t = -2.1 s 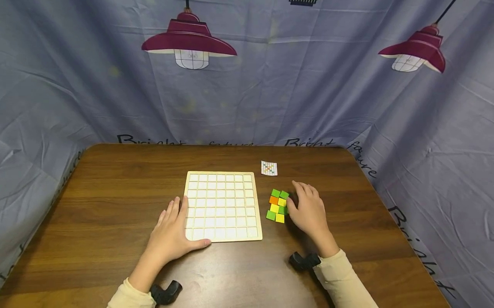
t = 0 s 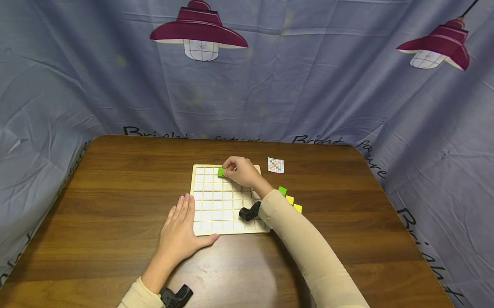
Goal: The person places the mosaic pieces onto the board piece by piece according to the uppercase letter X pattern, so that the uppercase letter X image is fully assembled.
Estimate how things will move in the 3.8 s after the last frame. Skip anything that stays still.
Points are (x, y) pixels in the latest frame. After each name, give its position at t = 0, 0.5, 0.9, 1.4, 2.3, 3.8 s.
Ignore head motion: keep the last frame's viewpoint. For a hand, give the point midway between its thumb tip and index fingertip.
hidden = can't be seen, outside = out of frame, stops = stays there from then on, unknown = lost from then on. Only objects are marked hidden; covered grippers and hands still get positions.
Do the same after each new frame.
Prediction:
green square tile: (222, 172) (207, 176) stops
green square tile: (283, 191) (283, 191) (283, 191) (282, 190) (281, 190) (220, 183)
right hand: (227, 172) (213, 176) (213, 179) (238, 173) (289, 189) (227, 183)

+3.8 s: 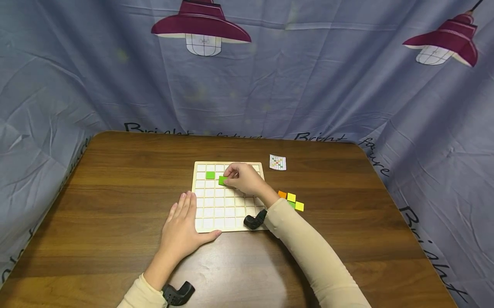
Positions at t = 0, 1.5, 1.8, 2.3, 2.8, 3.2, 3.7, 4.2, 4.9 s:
orange square tile: (283, 195) (283, 195) (283, 195) (283, 195) (281, 194) (279, 189) (241, 189) (229, 191) (229, 191)
right hand: (228, 181) (269, 182) (289, 193) (290, 198) (289, 197) (285, 190) (247, 189) (234, 191) (256, 191)

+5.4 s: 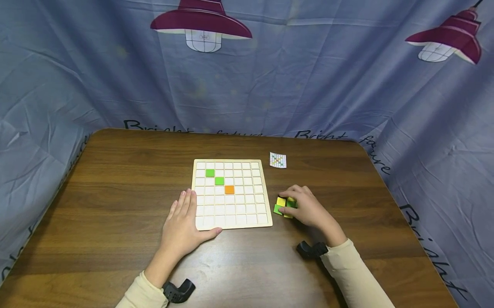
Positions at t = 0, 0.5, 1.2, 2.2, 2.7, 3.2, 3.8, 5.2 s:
green square tile: (278, 209) (277, 209) (283, 201) (238, 198) stops
green square tile: (290, 204) (290, 204) (290, 204) (290, 204) (292, 204) (293, 205) (290, 204) (250, 207)
right hand: (283, 203) (280, 210) (283, 204) (242, 200) (274, 196) (298, 208) (295, 208) (254, 208)

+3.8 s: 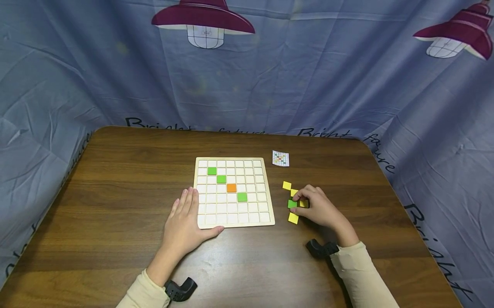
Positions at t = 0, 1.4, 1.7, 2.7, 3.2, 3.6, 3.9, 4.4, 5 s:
green square tile: (293, 204) (253, 206) stops
yellow square tile: (287, 185) (287, 185) (287, 185) (285, 185) (255, 170) (250, 170) stops
right hand: (298, 207) (256, 207) (257, 209) (289, 186) (260, 171) (252, 170) (252, 172) (280, 177) (297, 195)

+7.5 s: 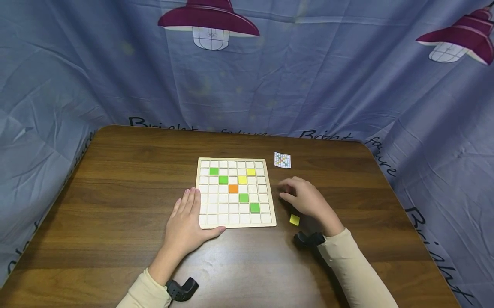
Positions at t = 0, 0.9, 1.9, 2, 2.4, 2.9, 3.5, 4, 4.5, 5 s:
yellow square tile: hidden (301, 199) (232, 191) (229, 194) (224, 196) stops
yellow square tile: (295, 220) (295, 220) (295, 220) (295, 220) (295, 220) (295, 220) (295, 220) (295, 219) (290, 208) (251, 195)
right hand: (283, 191) (306, 201) (237, 194) (234, 195) (229, 197) (229, 201) (269, 206) (301, 223) (295, 210) (256, 195)

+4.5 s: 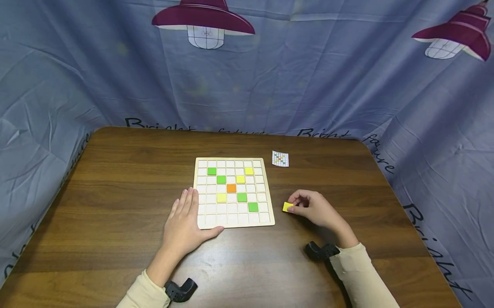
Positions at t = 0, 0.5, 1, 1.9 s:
yellow square tile: (288, 207) (249, 194) (221, 204) (211, 207)
right hand: (293, 208) (254, 195) (226, 203) (216, 209)

